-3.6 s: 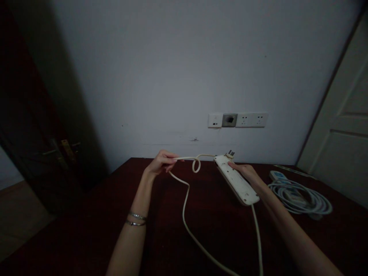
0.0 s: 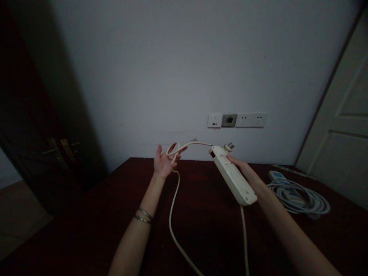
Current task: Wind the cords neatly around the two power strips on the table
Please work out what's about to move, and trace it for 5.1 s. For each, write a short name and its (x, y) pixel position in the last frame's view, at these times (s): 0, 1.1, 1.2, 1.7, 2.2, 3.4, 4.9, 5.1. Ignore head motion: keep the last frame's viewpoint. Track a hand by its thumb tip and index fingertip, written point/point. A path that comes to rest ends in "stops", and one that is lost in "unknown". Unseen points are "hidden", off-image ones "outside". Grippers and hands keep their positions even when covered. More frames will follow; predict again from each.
white power strip with cream cord: (233, 176) (244, 174) (245, 174) (252, 170) (250, 171) (251, 168) stops
left hand: (162, 145)/(177, 143) (174, 166)/(183, 152) (175, 163)/(180, 150) (177, 159)/(170, 160) (172, 152)/(166, 159) (178, 164)/(183, 166) (189, 171)/(192, 167) (191, 171)/(193, 166)
right hand: (226, 157)/(222, 167) (236, 156)/(234, 164) (238, 156)/(237, 164) (246, 153)/(244, 160) (242, 155)/(242, 161) (246, 152)/(237, 157) (248, 148)/(244, 152) (246, 147)/(242, 157)

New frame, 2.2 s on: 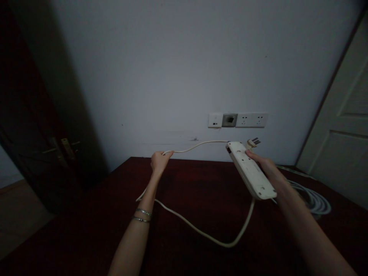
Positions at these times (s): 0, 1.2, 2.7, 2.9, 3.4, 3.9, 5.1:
white power strip with cream cord: (251, 171) (253, 167) (254, 166) (253, 167) (250, 167) (234, 166) (177, 167)
left hand: (173, 152)/(168, 158) (179, 164)/(185, 165) (190, 170)/(193, 167) (192, 170)/(195, 166) (194, 163)/(195, 159) (245, 188)/(229, 156) (181, 161)/(181, 164)
right hand: (244, 155)/(244, 161) (248, 151)/(239, 157) (250, 147)/(246, 151) (248, 147)/(244, 157) (246, 147)/(244, 156) (233, 151)/(234, 153) unknown

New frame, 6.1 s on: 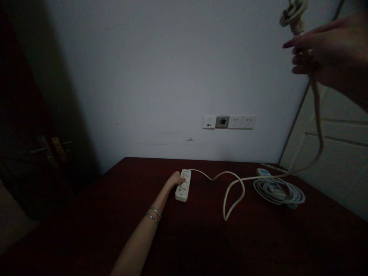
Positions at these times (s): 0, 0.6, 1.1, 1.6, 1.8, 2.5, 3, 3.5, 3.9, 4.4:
white power strip with cream cord: (183, 186) (185, 183) (187, 197) (185, 194) (185, 192) (184, 187) (186, 188) (185, 190) (182, 189) (182, 187)
left hand: (185, 181)/(182, 180) (260, 172)/(240, 145) (223, 140)/(228, 146) (251, 165)/(249, 175) (245, 163)/(243, 175) (219, 136)/(223, 145) (232, 134)/(238, 145) (226, 134)/(233, 150) (221, 168)/(218, 169) (187, 140)/(180, 152)
right hand: (285, 44)/(289, 44) (239, 63)/(242, 57) (267, 68)/(270, 63) (240, 77)/(243, 79) (253, 80)/(256, 81) (259, 151)/(261, 157) (249, 141)/(247, 143) (242, 130)/(238, 133) (279, 92)/(280, 91) (307, 110)/(313, 106)

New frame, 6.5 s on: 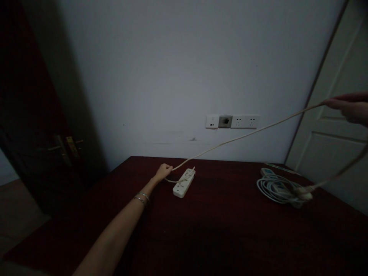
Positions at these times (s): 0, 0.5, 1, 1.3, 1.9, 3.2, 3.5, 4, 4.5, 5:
white power strip with cream cord: (184, 183) (185, 181) (186, 177) (187, 174) (185, 188) (183, 179) (180, 184) (182, 181) stops
left hand: (174, 167)/(170, 175) (190, 155)/(195, 171) (229, 165)/(226, 153) (241, 156)/(245, 158) (220, 154)/(225, 166) (229, 175)/(233, 190) (207, 164)/(208, 175) (245, 210)/(239, 227) (225, 214)/(215, 224) (237, 233)/(224, 241)

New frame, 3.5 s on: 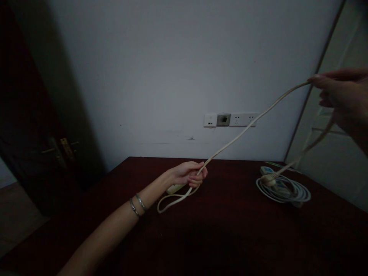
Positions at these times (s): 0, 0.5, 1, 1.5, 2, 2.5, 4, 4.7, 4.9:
white power strip with cream cord: (176, 186) (178, 183) (178, 182) (178, 183) (179, 182) (180, 182) (169, 179) (170, 179) (174, 179)
left hand: (204, 165)/(204, 176) (243, 213)/(238, 232) (223, 217)/(213, 228) (235, 237)/(222, 246) (196, 158)/(197, 160) (170, 141)/(171, 143) (204, 145)/(203, 144) (202, 154)/(193, 145) (204, 167)/(197, 155)
right hand: (306, 83)/(308, 81) (283, 90)/(288, 88) unknown

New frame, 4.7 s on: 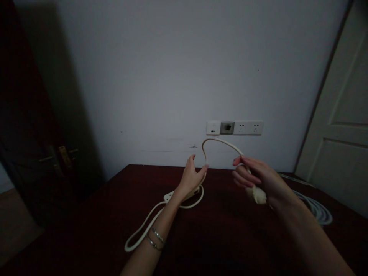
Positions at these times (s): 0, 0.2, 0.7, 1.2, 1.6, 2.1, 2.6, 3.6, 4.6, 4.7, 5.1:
white power strip with cream cord: (171, 197) (176, 196) (179, 195) (168, 196) (173, 195) (181, 195) (182, 195) (188, 192) (189, 191) (189, 192) (187, 193)
left hand: (206, 167)/(196, 156) (208, 180)/(201, 166) (210, 196)/(211, 201) (208, 179)/(210, 178) (214, 184)/(209, 178) (210, 180)/(206, 181) (208, 178)/(207, 186) (209, 168)/(208, 174) (208, 158)/(201, 171) (206, 158)/(203, 171) (198, 168)/(208, 176)
right hand: (239, 158)/(234, 165) (252, 154)/(247, 162) (236, 160)/(230, 161) (231, 172)/(225, 170) (221, 172)/(218, 181) (212, 177)/(207, 180) (214, 166)/(214, 170) (214, 167)/(219, 182) (217, 166)/(217, 181) (218, 165)/(220, 180) (229, 163)/(233, 173)

